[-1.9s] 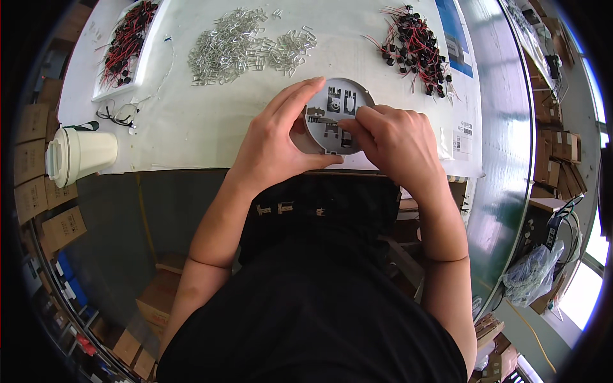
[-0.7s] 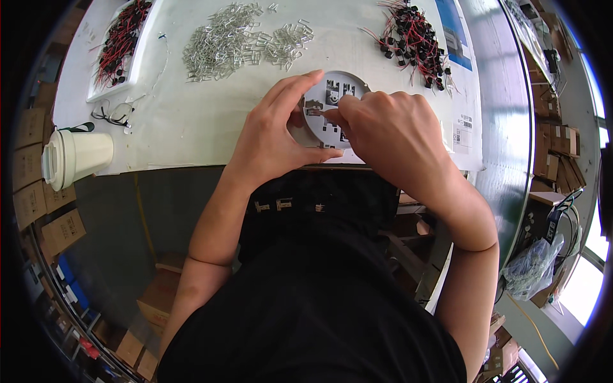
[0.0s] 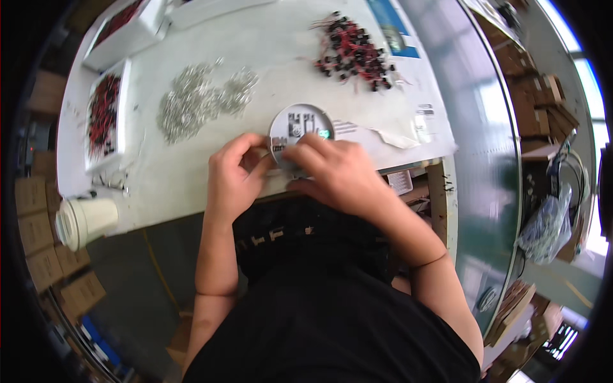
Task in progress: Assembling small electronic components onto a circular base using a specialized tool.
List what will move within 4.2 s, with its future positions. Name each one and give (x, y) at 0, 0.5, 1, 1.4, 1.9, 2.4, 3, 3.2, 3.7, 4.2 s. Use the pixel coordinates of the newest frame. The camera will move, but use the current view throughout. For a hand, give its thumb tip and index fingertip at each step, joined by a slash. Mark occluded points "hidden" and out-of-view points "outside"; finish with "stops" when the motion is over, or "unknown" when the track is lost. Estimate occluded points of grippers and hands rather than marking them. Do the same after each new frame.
round gray plastic base: (301, 137) (406, 49) (488, 97) (495, 120) stops
round gray plastic base: hidden hidden outside outside outside (289, 147) (278, 151) (279, 153) (275, 146) (274, 148)
slim flat-tipped metal tool: hidden hidden hidden outside outside (333, 126) (253, 52) (262, 47) (288, 77) (289, 74)
small green plastic piece: hidden hidden (244, 168) (234, 161) (241, 163) (254, 130) (269, 130) (270, 130) (263, 123) hidden
left hand: (274, 165)/(266, 136) (255, 145)/(258, 134) (248, 167)/(249, 157) (243, 171)/(245, 160) (246, 175)/(250, 161) (280, 171)/(265, 127) (293, 183)/(280, 131) (293, 184)/(282, 132) (289, 179)/(271, 126) (286, 179)/(272, 126)
right hand: (297, 178)/(296, 152) (426, 53)/(428, 43) (493, 89)/(495, 89) outside outside (334, 129)/(326, 120) (262, 63)/(259, 59) (273, 61)/(275, 56) (287, 109)/(294, 97) (281, 109)/(293, 102)

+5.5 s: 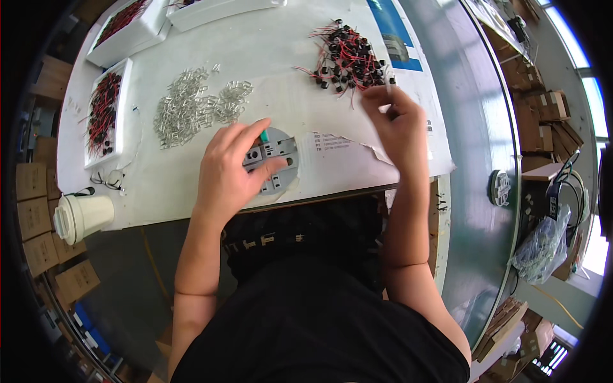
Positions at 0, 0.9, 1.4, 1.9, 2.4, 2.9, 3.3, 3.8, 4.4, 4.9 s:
round gray plastic base: (270, 161) (270, 159) (246, 167) (246, 167) (256, 166) (255, 163) (258, 166) (234, 174) (246, 160) (254, 165)
slim flat-tipped metal tool: (389, 88) (434, 100) (355, 158) (345, 143) (305, 149) (286, 152) (356, 130) (329, 161) (302, 142) (277, 162)
black component with red wires: hidden (401, 105) (305, 167) (307, 159) (301, 160) (301, 158) (302, 157) hidden hidden hidden
left hand: (282, 157)/(266, 124) (298, 168)/(278, 114) (287, 177)/(282, 163) (271, 172)/(265, 171) (275, 165)/(269, 163) (283, 160)/(275, 153) (287, 160)/(279, 153) (292, 168)/(277, 125) (277, 194)/(246, 135) (297, 197)/(254, 129)
right hand: (357, 101)/(361, 99) (397, 112)/(406, 105) (304, 177)/(310, 159) (310, 167)/(312, 154) (309, 159)/(310, 152) (310, 156)/(312, 157) (325, 113)/(317, 139) (317, 137)/(297, 150) (308, 143)/(333, 153) (288, 165)/(312, 168)

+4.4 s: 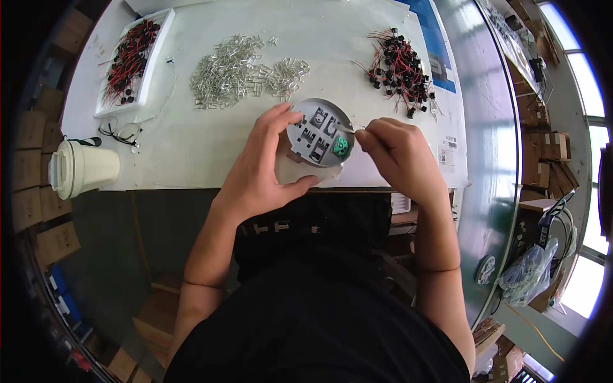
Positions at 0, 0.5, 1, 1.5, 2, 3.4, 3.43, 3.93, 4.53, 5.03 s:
round gray plastic base: (320, 133) (321, 141) (321, 141) (321, 141) (318, 141) (479, 105) (488, 111) (510, 154) (513, 179) (513, 179)
round gray plastic base: hidden hidden hidden hidden hidden hidden hidden (462, 8) (462, 8) (449, 13)
slim flat-tipped metal tool: (351, 131) (319, 147) (318, 150) (315, 146) (310, 142) hidden hidden hidden hidden hidden
left hand: (313, 178)/(300, 112) (330, 184)/(304, 108) (332, 183)/(304, 109) (333, 180)/(304, 106) (332, 180)/(302, 107) (285, 135)/(291, 121) (284, 136)/(291, 123) (279, 144)/(288, 133) (279, 152)/(284, 142) (287, 153)/(295, 142)
right hand: (357, 133)/(376, 148) (331, 151)/(352, 158) (330, 154)/(351, 160) (328, 153)/(348, 156) (335, 147)/(342, 151) (477, 94)/(480, 86) (491, 108)/(492, 103) (501, 155)/(508, 157) (442, 24)/(445, 17) (453, 22)/(456, 23)

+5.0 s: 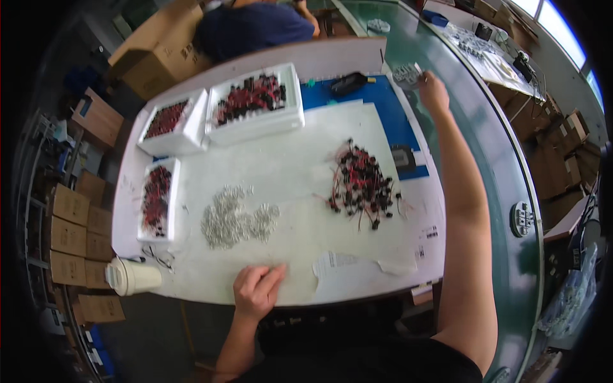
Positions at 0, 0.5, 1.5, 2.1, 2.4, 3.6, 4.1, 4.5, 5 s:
round gray plastic base: (407, 75) (395, 96) (341, 198) (278, 277) (291, 274) (296, 266) (296, 266) (291, 268) (300, 266)
slim flat-tipped metal tool: hidden (430, 94) hidden (281, 182) (296, 172) (303, 216) (310, 213) (312, 213) (316, 210)
small green plastic piece: hidden hidden hidden hidden hidden hidden hidden (269, 258) (291, 247)
left hand: (280, 274)/(282, 266) (282, 269)/(280, 261) (285, 277)/(271, 258) (297, 293)/(270, 248) (303, 295)/(286, 248) (308, 290)/(284, 241) (306, 289)/(285, 242) (298, 280)/(278, 246) (298, 253)/(294, 241)
right hand: (418, 80)/(422, 78) (421, 101)/(425, 95) (375, 192)/(373, 188) (285, 196)/(283, 187) (292, 198)/(295, 190) (305, 236)/(316, 231) (301, 241)/(318, 236) (302, 229)/(318, 235) (310, 221)/(318, 231)

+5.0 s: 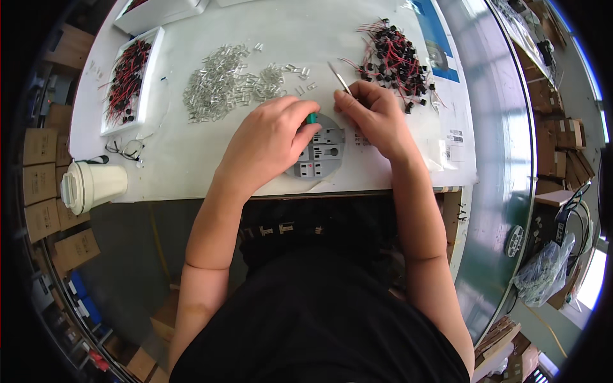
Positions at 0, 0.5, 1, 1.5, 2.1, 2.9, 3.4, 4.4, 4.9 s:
slim flat-tipped metal tool: (342, 81) (416, 101) (436, 121) (378, 154) (340, 141) (393, 143) (370, 133) (322, 149) (317, 146)
black component with red wires: hidden (405, 108) (413, 115) (332, 150) (335, 151) (332, 152) hidden hidden hidden
left hand: (316, 129)/(312, 113) (317, 130)/(319, 105) (322, 126)/(318, 99) (322, 153)/(321, 142) (309, 150)/(303, 142) (320, 149)/(310, 143) (320, 154)/(312, 136) (317, 180)/(301, 109) (321, 181)/(303, 111)
right hand: (334, 92)/(338, 107) (407, 110)/(414, 105) (419, 109)/(413, 111) (337, 158)/(339, 141) (344, 155)/(341, 141) (354, 136)/(348, 140) (345, 124)/(335, 149) (334, 150)/(355, 157) (328, 149)/(349, 157)

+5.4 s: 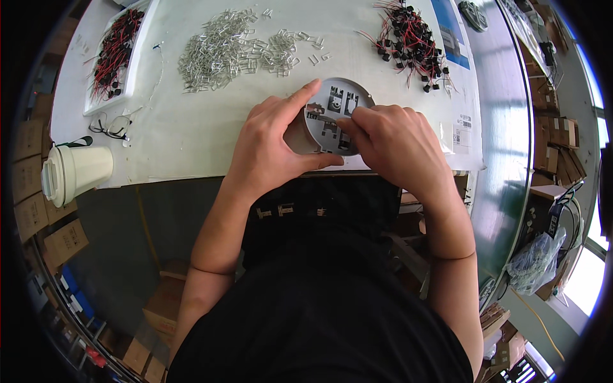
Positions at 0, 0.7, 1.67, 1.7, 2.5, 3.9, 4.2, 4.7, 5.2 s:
round gray plastic base: (339, 116) (336, 119) (332, 125) (331, 125) (511, 98) (529, 184) stops
round gray plastic base: (472, 16) (472, 16) (472, 16) (472, 16) (472, 16) (309, 114) (308, 116) (314, 111) (315, 113)
slim flat-tipped metal tool: (330, 121) (321, 116) (329, 113) (333, 109) hidden (361, 63) (322, 42) (373, 40) (336, 60)
left hand: (333, 160)/(320, 81) (335, 160)/(320, 82) (331, 157)/(318, 82) (330, 156)/(319, 82) (266, 120)/(274, 109) (317, 148)/(304, 84) (320, 154)/(308, 86) (331, 148)/(306, 80) (330, 148)/(305, 82)
right hand: (345, 125)/(366, 135) (339, 123)/(357, 130) (342, 115)/(366, 122) (346, 117)/(368, 122) (529, 106)/(529, 105) (350, 97)/(345, 85) (331, 63)/(331, 56) (349, 64)/(356, 64) (328, 84)/(347, 84)

